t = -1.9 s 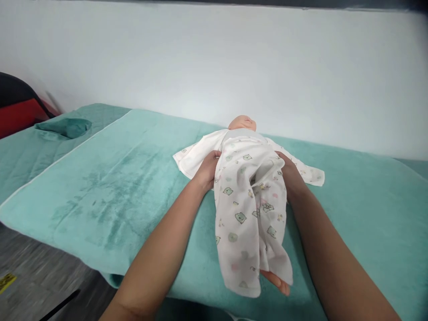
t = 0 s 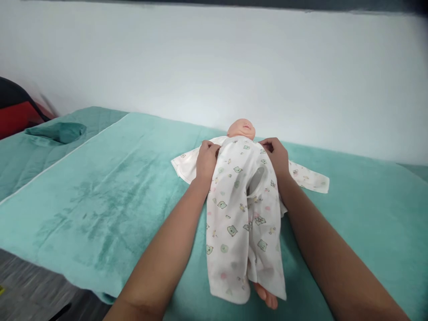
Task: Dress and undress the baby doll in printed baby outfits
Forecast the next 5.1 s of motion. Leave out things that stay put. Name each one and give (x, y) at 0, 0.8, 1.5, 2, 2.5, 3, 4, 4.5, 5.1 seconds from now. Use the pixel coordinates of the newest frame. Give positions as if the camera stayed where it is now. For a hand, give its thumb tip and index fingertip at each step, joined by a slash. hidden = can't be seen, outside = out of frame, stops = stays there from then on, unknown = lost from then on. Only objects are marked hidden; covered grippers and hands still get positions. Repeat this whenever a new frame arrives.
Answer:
white printed baby pants: (243, 210) (249, 228) (251, 253) (256, 264) (253, 238) stops
white printed baby shirt: (191, 162) (191, 162) (191, 162) (191, 162) (191, 162) (191, 162) (207, 172) (222, 176) (244, 172)
left hand: (218, 151)/(220, 151) (235, 294)/(245, 293) (211, 301)/(220, 298) outside (205, 215)/(211, 203) (215, 206)/(221, 195) (186, 181)/(179, 174) (202, 169)/(203, 169) (225, 156)/(229, 152)
right hand: (261, 148)/(261, 147) (269, 301)/(272, 294) outside outside (278, 233)/(269, 222) (273, 226)/(269, 226) (297, 199)/(304, 202) (278, 194)/(276, 193) (254, 143)/(254, 146)

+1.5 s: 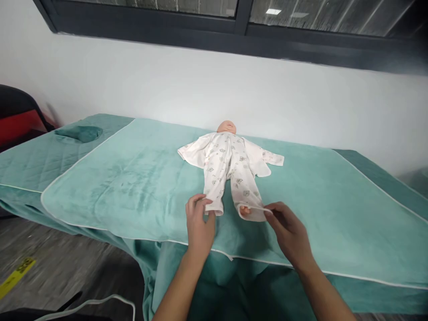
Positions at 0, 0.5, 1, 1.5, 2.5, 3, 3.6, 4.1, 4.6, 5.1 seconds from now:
white printed baby shirt: (202, 149) (202, 149) (202, 149) (202, 149) (204, 149) (213, 143) (227, 148) stops
left hand: (211, 210)/(215, 205) (232, 216)/(238, 217) (203, 179)/(207, 173) (210, 174)/(213, 168) (189, 160)/(184, 157) (201, 147)/(201, 148) (214, 141)/(217, 139) (226, 130)/(227, 133) (228, 128)/(229, 131) (228, 131)/(228, 129)
right hand: (263, 215)/(261, 214) (256, 220)/(249, 215) (248, 184)/(243, 179) (247, 182)/(245, 183) (261, 167)/(267, 170) (241, 151)/(242, 154) (232, 133)/(233, 136) (234, 131)/(234, 134) (232, 131)/(231, 132) (229, 134)/(227, 135)

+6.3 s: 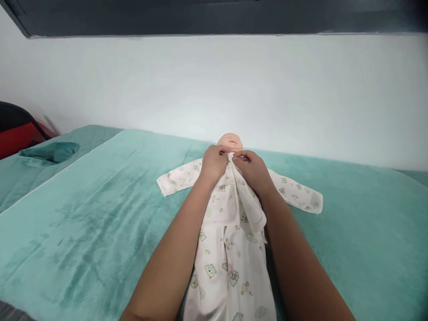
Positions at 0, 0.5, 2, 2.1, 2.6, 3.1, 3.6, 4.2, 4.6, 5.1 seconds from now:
left hand: (224, 156)/(232, 154) (226, 169)/(231, 168) (230, 169)/(236, 162) (230, 169)/(234, 164) (230, 170)/(234, 167) (232, 170)/(230, 162) (226, 172)/(230, 170) (234, 190)/(233, 192) (239, 186)/(240, 188) (239, 185)/(239, 186)
right hand: (235, 159)/(235, 158) (231, 172)/(236, 174) (240, 171)/(236, 169) (239, 171)/(236, 168) (238, 172)/(234, 167) (231, 176)/(229, 166) (239, 168)/(236, 166) (235, 182)/(240, 193) (240, 179)/(242, 191) (242, 178)/(251, 196)

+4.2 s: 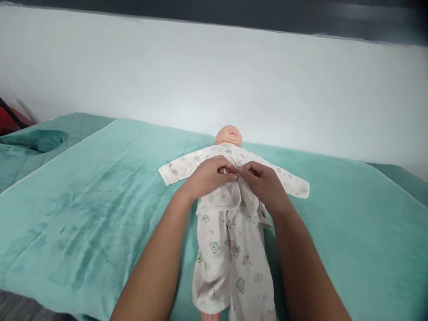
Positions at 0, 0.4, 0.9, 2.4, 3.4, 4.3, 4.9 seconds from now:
white printed baby shirt: (233, 183) (236, 181) (238, 183) (234, 185) (233, 188) (234, 183) (237, 196)
left hand: (238, 175)/(237, 177) (243, 170)/(244, 173) (243, 170)/(242, 172) (224, 179)/(224, 178) (185, 208)/(185, 204) (156, 177)/(160, 169) (189, 296)/(199, 270)
right hand: (239, 168)/(242, 179) (243, 165)/(244, 176) (245, 164)/(253, 181) (241, 175)/(244, 173) (276, 226)/(278, 221) (298, 185)/(296, 179) outside/(277, 296)

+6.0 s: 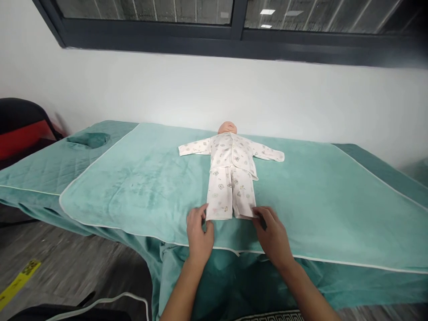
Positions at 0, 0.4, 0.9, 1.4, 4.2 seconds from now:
left hand: (205, 220)/(209, 207) (244, 215)/(243, 206) (221, 201)/(222, 199) (216, 152)/(214, 149) unknown
right hand: (256, 218)/(252, 210) (262, 221)/(257, 217) (260, 208)/(262, 215) (248, 153)/(247, 154) (253, 180)/(252, 170)

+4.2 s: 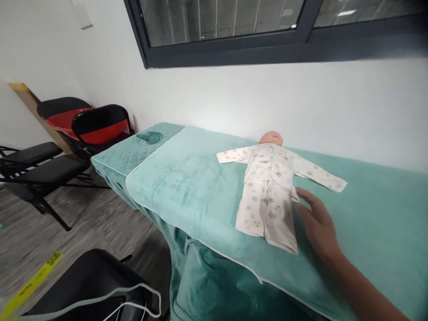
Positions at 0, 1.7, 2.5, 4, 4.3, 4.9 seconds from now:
crumpled white printed garment: hidden (359, 226) (358, 212) stops
right hand: (298, 204)/(299, 191) (377, 225)/(379, 209) (277, 142)/(274, 142) stops

